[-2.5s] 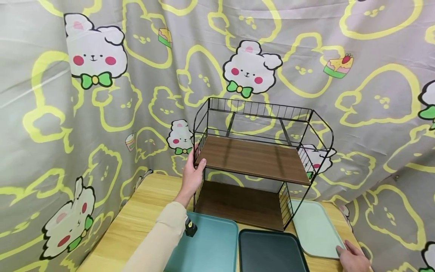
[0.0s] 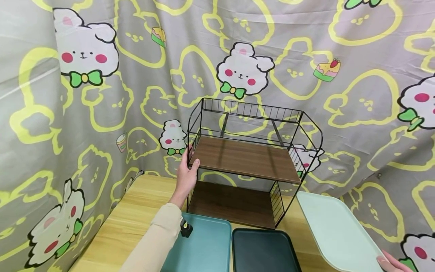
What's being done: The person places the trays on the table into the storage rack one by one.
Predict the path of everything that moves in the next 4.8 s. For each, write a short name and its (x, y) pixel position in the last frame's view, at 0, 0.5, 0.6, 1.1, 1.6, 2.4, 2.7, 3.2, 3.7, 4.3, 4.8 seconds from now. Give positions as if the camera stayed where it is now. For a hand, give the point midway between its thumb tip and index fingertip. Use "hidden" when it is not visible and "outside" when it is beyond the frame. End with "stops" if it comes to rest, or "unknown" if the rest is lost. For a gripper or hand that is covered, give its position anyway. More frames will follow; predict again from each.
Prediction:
light mint green tray: hidden hidden hidden (300, 208) (281, 185) (270, 166) stops

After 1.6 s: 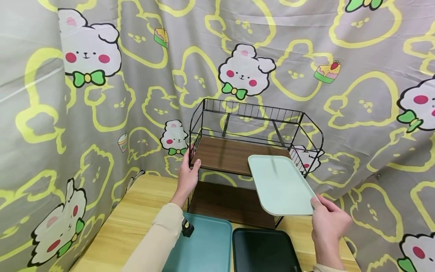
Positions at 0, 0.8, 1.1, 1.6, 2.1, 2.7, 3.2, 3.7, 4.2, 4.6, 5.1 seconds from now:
light mint green tray: (282, 185) (271, 166) (271, 164) (272, 163) stops
right hand: (316, 195) (300, 180) (300, 178) (305, 176) (297, 218) (286, 234) (283, 239) (281, 242) (286, 244) (293, 245) (294, 238)

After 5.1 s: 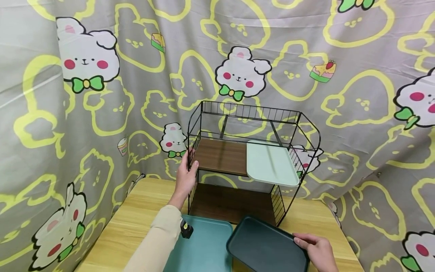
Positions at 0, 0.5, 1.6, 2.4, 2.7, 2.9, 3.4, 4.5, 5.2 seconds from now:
dark green tray: (267, 248) (256, 237) (240, 207) (224, 172) (218, 165) (218, 163) (217, 158) stops
right hand: (295, 238) (287, 229) (276, 204) (253, 181) (245, 174) (244, 172) (243, 167) (251, 182) (231, 240)

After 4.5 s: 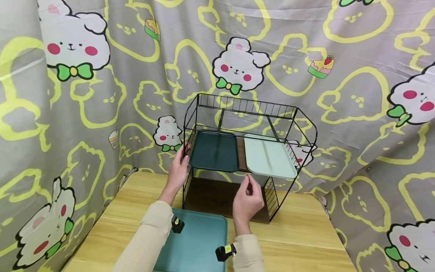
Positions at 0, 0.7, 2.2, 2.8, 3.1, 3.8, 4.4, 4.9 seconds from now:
large teal tray: (192, 243) (192, 242) (203, 242) (226, 228) (228, 221) (226, 208) stops
right hand: (248, 177) (226, 234) (245, 234) (267, 227) (267, 220) (261, 210) (261, 212) (260, 219)

